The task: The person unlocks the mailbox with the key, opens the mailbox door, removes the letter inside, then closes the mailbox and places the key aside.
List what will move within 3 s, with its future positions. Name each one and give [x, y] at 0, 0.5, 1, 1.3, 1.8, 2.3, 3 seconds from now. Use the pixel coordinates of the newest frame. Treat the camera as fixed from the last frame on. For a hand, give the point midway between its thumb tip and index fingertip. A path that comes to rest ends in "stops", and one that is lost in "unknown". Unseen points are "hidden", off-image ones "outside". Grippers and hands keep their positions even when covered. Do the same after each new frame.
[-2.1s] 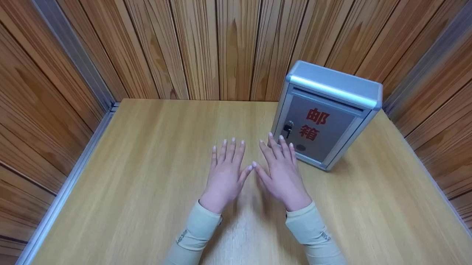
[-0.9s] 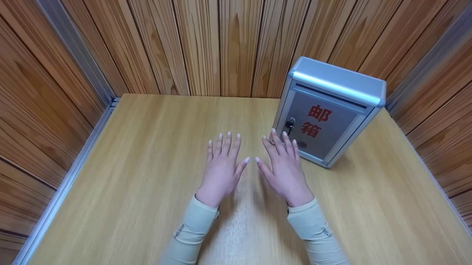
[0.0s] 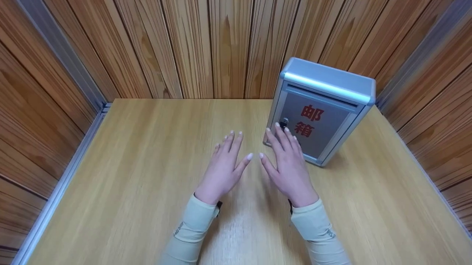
silver metal mailbox: [319, 112] [319, 112] [319, 112] [319, 112] [318, 112] [318, 110] [303, 111]
left hand: [250, 145] [263, 119] [270, 99] [276, 94] [280, 97] [278, 97] [264, 100]
right hand: [267, 144] [323, 123] [387, 107] [378, 107] [370, 107] [369, 104] [354, 103]

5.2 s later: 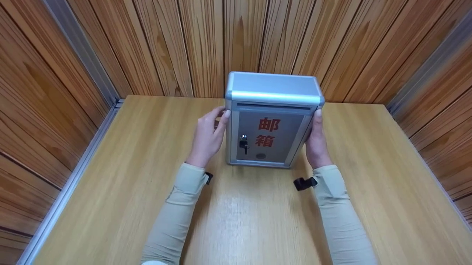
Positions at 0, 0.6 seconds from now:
left hand: [232, 110] [234, 75]

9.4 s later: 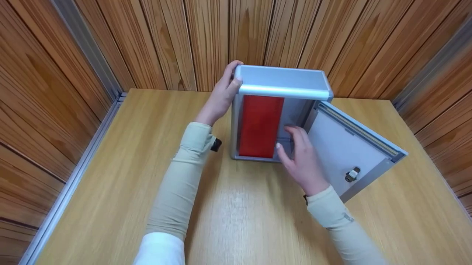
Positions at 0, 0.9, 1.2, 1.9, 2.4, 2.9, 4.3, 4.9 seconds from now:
red envelope: [260, 127] [261, 126] [259, 127] [262, 126] [267, 137] [269, 158] [269, 191] [267, 186]
right hand: [284, 137] [276, 123] [275, 123] [278, 124] [284, 137] [282, 165] [265, 207] [266, 204]

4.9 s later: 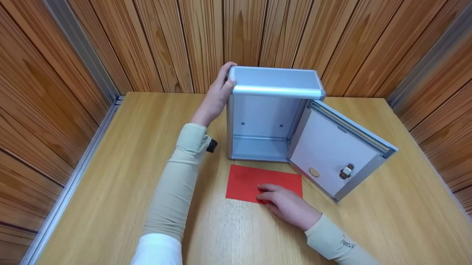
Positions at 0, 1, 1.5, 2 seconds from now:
right hand: [263, 204] [263, 202] [267, 184] [289, 151]

